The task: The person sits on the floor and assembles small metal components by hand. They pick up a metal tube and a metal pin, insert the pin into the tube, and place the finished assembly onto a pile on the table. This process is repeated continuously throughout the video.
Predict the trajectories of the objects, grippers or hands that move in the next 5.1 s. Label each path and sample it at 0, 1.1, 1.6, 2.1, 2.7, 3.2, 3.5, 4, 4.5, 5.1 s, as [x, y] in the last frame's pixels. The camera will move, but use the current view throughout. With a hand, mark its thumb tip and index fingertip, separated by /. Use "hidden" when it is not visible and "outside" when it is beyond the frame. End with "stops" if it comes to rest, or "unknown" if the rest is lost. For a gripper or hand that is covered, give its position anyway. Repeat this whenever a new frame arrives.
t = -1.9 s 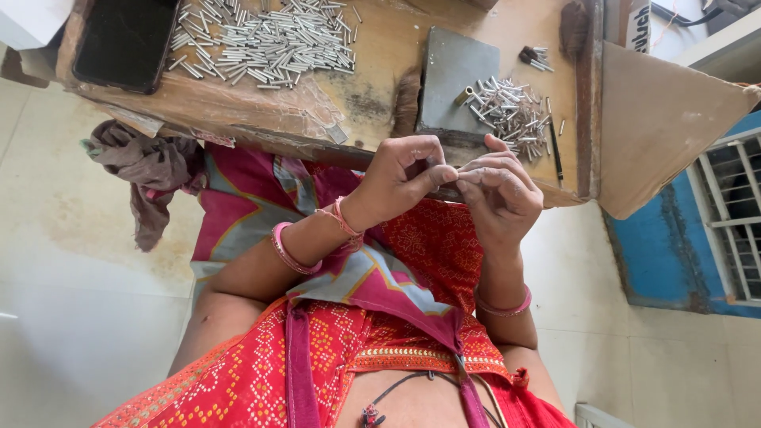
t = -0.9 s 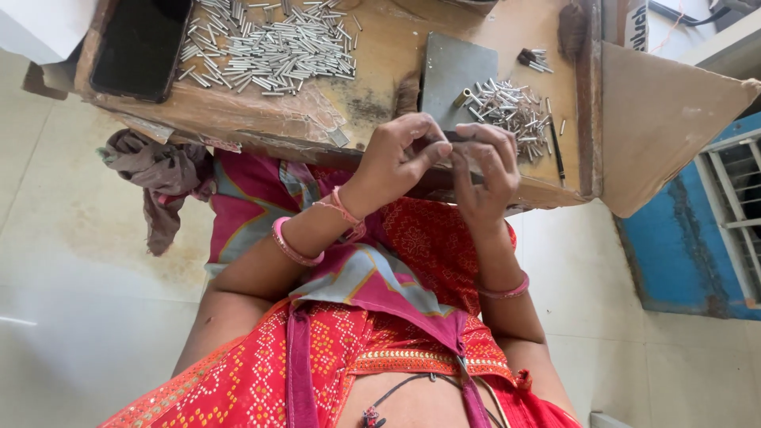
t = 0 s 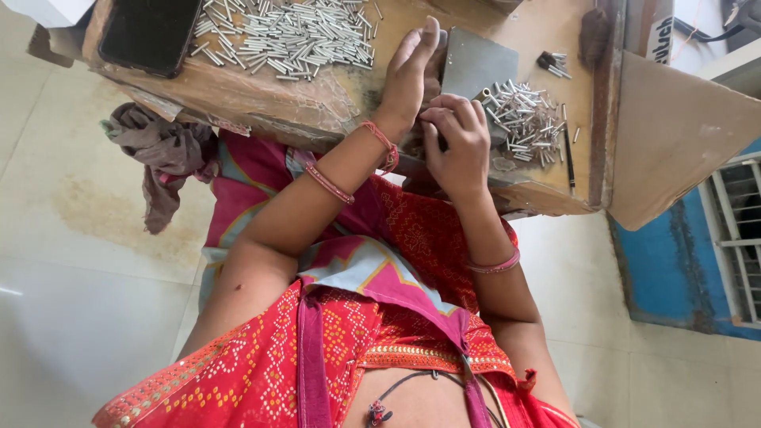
small silver metal tube: hidden hidden hidden hidden hidden [474, 151] [472, 153] [469, 156] [478, 171] [476, 174]
tuft of brown bristles: hidden [454, 110] [467, 135] [449, 146] [453, 158] [477, 153] [477, 159] [478, 170] [484, 174] [483, 178]
left hand: [431, 26]/[443, 33] [421, 117]/[425, 100] [459, 135]/[453, 129] [438, 132]/[437, 130] [363, 78]/[376, 62] [466, 158]/[471, 147] [464, 173]/[474, 155] [464, 171]/[471, 166] [473, 173]/[463, 166] [466, 175]/[458, 166]
right hand: [430, 124]/[427, 117] [459, 111]/[459, 111] [456, 155]/[460, 138] [459, 148]/[463, 143] [458, 150]/[461, 151] [493, 153]/[487, 153] [482, 163]/[480, 162] [491, 176]/[493, 170] [493, 177]/[494, 171] [494, 180]/[498, 179]

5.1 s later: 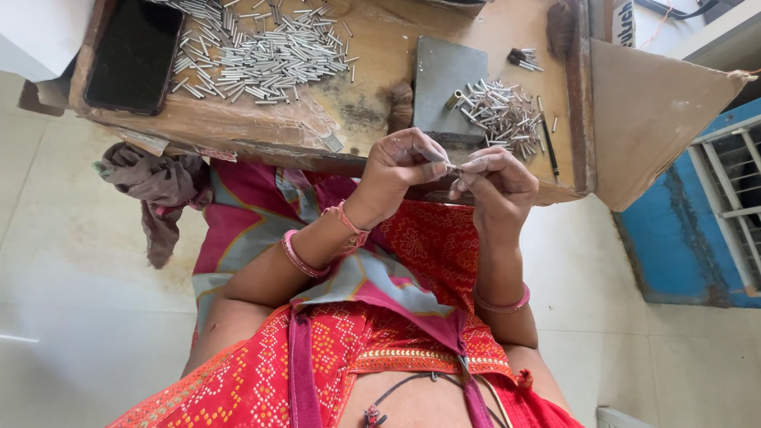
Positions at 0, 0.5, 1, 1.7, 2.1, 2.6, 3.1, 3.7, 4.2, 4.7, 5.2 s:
small silver metal tube: [451, 166] [453, 173] [447, 166] [457, 170] [462, 174] [468, 176] [468, 175] hidden hidden hidden hidden
left hand: [443, 169]/[433, 161] [445, 173]/[437, 167] [442, 171]/[432, 164] [445, 166]/[439, 173] [455, 176]/[445, 171] [461, 178]/[444, 183] [464, 182]/[450, 179] [446, 151]/[426, 87] [398, 42]/[416, 43] [396, 87]/[393, 84] [399, 102]/[398, 95]
right hand: [470, 171]/[472, 169] [470, 175]/[468, 170] [455, 174]/[457, 168] [462, 178]/[473, 160] [461, 176]/[473, 167] [465, 182]/[476, 179] [468, 177]/[477, 173] [488, 125]/[491, 121] [433, 127]/[432, 119] [408, 109]/[405, 100] [421, 94]/[421, 91]

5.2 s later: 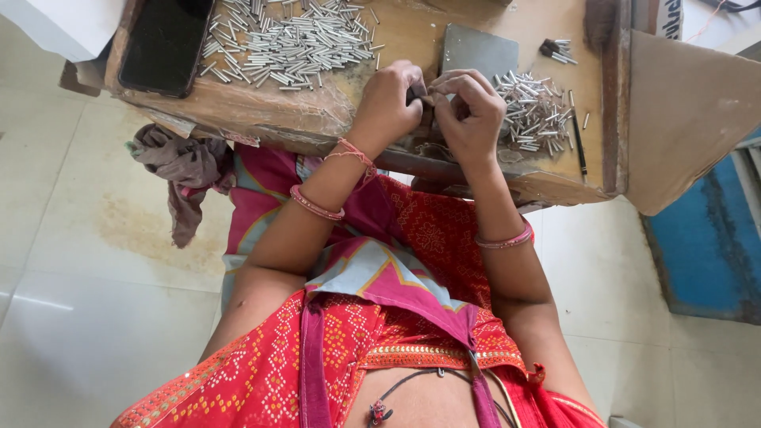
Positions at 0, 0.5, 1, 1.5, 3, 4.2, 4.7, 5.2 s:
small silver metal tube: hidden hidden hidden hidden [479, 180] [477, 199] [480, 209] [490, 216]
tuft of brown bristles: [428, 99] [460, 140] [451, 146] [446, 157] [482, 185] hidden hidden hidden
left hand: [417, 101]/[417, 93] [452, 140]/[454, 136] [449, 139]/[442, 144] [364, 68]/[366, 58] [468, 186]/[471, 181] [470, 202]/[459, 195] [471, 205]/[466, 204] [484, 217]/[467, 216]
right hand: [439, 92]/[439, 89] [470, 140]/[463, 138] [454, 150]/[460, 139] [450, 149]/[452, 147] [497, 191]/[499, 186] [473, 205]/[487, 185] [482, 212]/[492, 201] [486, 219]/[499, 208]

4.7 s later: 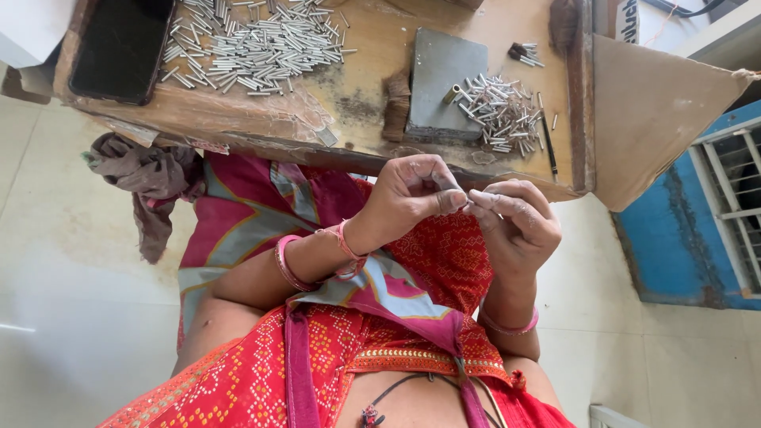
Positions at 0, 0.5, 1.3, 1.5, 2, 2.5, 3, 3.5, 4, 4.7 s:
small silver metal tube: [468, 201] [478, 208] [469, 202] [465, 199] [464, 195] [463, 188] [464, 187] [463, 186] [463, 188] [471, 186]
left hand: [460, 197]/[454, 196] [472, 209]/[455, 208] [467, 210]/[452, 205] [463, 205]/[450, 200] [458, 194]/[445, 199] [458, 184]/[444, 195] [457, 185]/[444, 193] [458, 185]/[446, 192] [461, 193]/[450, 188] [466, 188]/[450, 196]

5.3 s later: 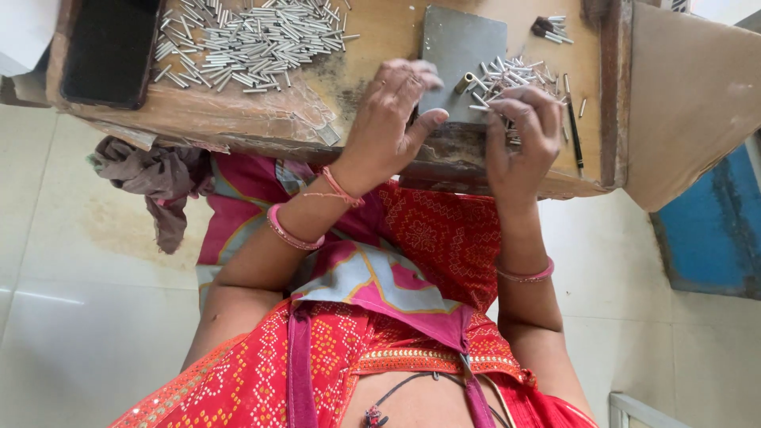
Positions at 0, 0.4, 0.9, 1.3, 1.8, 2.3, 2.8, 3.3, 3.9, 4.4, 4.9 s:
tuft of brown bristles: hidden hidden hidden hidden [415, 83] [446, 125] [434, 143] [439, 144] [468, 143] [475, 163] [484, 186]
left hand: [444, 114]/[426, 88] [408, 46]/[423, 45] [384, 19]/[423, 20] [401, 66]/[401, 60] [398, 84]/[399, 72] [433, 124]/[432, 117] [434, 138]/[427, 142] [283, 62]/[296, 55] [455, 145]/[459, 139] [464, 186]/[473, 164] [467, 188]/[464, 180]
right hand: [489, 117]/[494, 113] [442, 128]/[446, 119] [412, 105]/[411, 94] [415, 93]/[412, 86] [427, 83]/[430, 77] [448, 141]/[443, 135] [440, 143]/[442, 139] [447, 135]/[450, 133] [479, 143]/[471, 142] [491, 166]/[486, 160] [500, 191]/[498, 186]

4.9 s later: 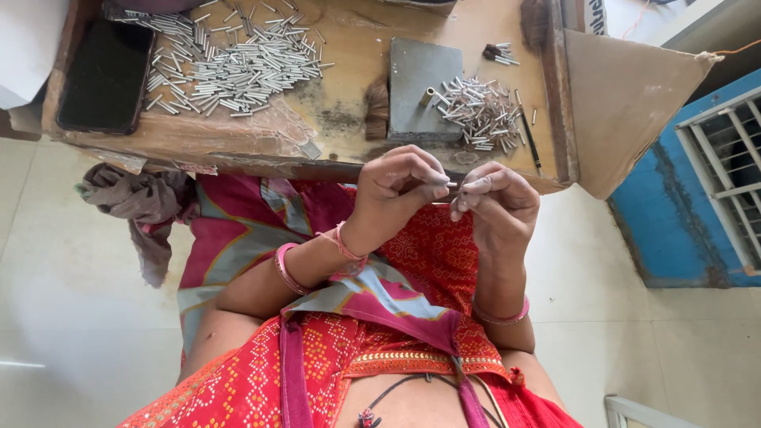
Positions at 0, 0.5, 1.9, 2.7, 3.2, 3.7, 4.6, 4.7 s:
small silver metal tube: [451, 184] [455, 192] [454, 197] [454, 193] [448, 192] [452, 193] [458, 199] [457, 198]
left hand: [443, 192]/[439, 184] [449, 194]/[437, 191] [451, 204]/[444, 202] [452, 201]/[445, 197] [448, 198]/[439, 194] [447, 197]/[442, 192] [452, 199]/[446, 208] [452, 200]/[445, 209]
right hand: [473, 194]/[470, 188] [470, 197]/[469, 195] [461, 202]/[465, 196] [457, 199]/[460, 192] [452, 199]/[455, 191] [454, 201]/[456, 193] [461, 207]/[462, 202] [460, 206]/[462, 202]

